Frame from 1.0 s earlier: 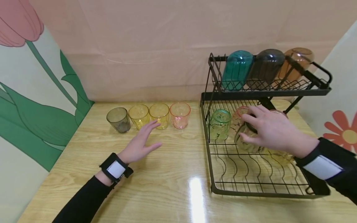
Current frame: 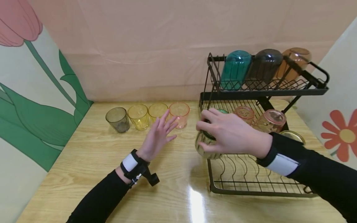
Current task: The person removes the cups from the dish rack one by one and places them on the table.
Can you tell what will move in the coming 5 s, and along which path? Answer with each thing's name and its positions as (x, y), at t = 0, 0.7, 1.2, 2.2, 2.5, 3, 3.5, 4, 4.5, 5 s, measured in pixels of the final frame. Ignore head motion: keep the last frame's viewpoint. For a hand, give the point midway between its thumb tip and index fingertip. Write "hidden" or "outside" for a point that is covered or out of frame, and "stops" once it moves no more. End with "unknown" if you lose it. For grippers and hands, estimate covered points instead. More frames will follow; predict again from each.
smoky gray transparent cup: (209, 143) (193, 144) (186, 144) (145, 152) (127, 144) (117, 140) (116, 140) (115, 138) stops
left hand: (173, 114) (199, 130) (193, 134) (156, 141) (144, 137) (134, 134) (135, 135) (134, 131) (133, 131) (153, 136)
right hand: (209, 137) (195, 144) (189, 144) (229, 137) (235, 137) (243, 137) (246, 137) (250, 138) (262, 130) (280, 129)

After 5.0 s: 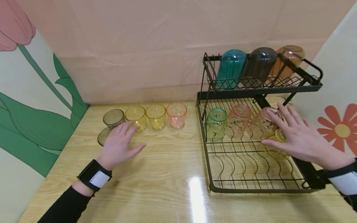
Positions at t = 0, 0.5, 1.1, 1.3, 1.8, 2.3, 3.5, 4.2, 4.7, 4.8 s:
yellow transparent cup: (279, 142) (279, 142) (274, 144) (275, 145) (278, 140) (279, 134) (193, 146) (187, 148) (168, 145) (164, 143)
left hand: (151, 137) (157, 140) (158, 141) (158, 142) (160, 143) (162, 143) (190, 128) (198, 136) (173, 133) (170, 131)
right hand: (276, 127) (273, 137) (276, 142) (277, 142) (279, 132) (278, 125) (199, 147) (193, 152) (204, 145) (208, 143)

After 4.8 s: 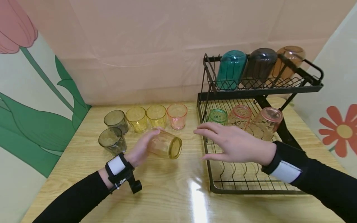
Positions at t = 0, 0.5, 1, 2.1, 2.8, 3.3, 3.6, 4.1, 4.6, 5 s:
yellow transparent cup: (165, 144) (154, 142) (143, 135) (140, 135) (138, 134) stops
green transparent cup: (217, 118) (217, 118) (217, 118) (217, 118) (217, 118) (217, 118) (217, 118) (217, 118) (210, 123) (211, 124)
left hand: (171, 132) (169, 132) (162, 132) (160, 134) (168, 131) (175, 132) (174, 134) stops
right hand: (208, 144) (223, 137) (232, 135) (233, 136) (229, 118) (215, 110) (213, 114) (213, 119) (215, 117) (216, 116)

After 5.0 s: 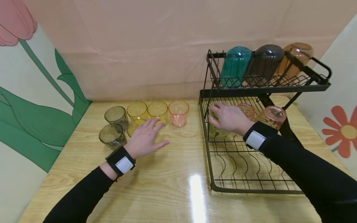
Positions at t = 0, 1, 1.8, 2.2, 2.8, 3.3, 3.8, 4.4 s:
green transparent cup: (219, 124) (221, 121) (205, 124) (191, 125) (183, 133) (181, 138) (166, 132) (164, 131)
left hand: (176, 133) (179, 134) (191, 121) (180, 115) (190, 118) (186, 124) (186, 131) (183, 130)
right hand: (219, 114) (219, 108) (205, 114) (191, 116) (184, 123) (197, 136) (222, 135) (237, 143)

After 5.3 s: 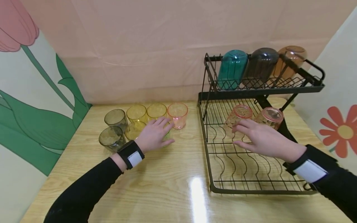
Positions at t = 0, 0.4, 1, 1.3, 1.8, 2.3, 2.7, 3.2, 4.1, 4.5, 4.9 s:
coral pink transparent cup: (239, 119) (239, 119) (239, 119) (239, 119) (237, 120) (237, 118) (238, 113) (231, 120) (199, 133) (193, 134) (190, 136)
left hand: (183, 132) (184, 140) (184, 144) (185, 145) (185, 145) (186, 146) (186, 147) (189, 145) (182, 118) (189, 119) (197, 120)
right hand: (242, 137) (239, 117) (234, 107) (233, 112) (239, 114) (240, 112) (242, 106) (236, 114) (206, 123) (195, 125) (192, 128)

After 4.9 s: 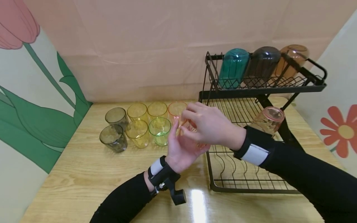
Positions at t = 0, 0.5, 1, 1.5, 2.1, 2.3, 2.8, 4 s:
coral pink transparent cup: (190, 134) (188, 135) (194, 139) (189, 130) (187, 129) (187, 130) (185, 131) (183, 130)
left hand: (198, 119) (194, 122) (202, 125) (207, 125) (206, 130) (206, 131) (204, 132) (190, 135)
right hand: (192, 127) (191, 132) (215, 138) (234, 139) (237, 142) (236, 142) (237, 143) (259, 106)

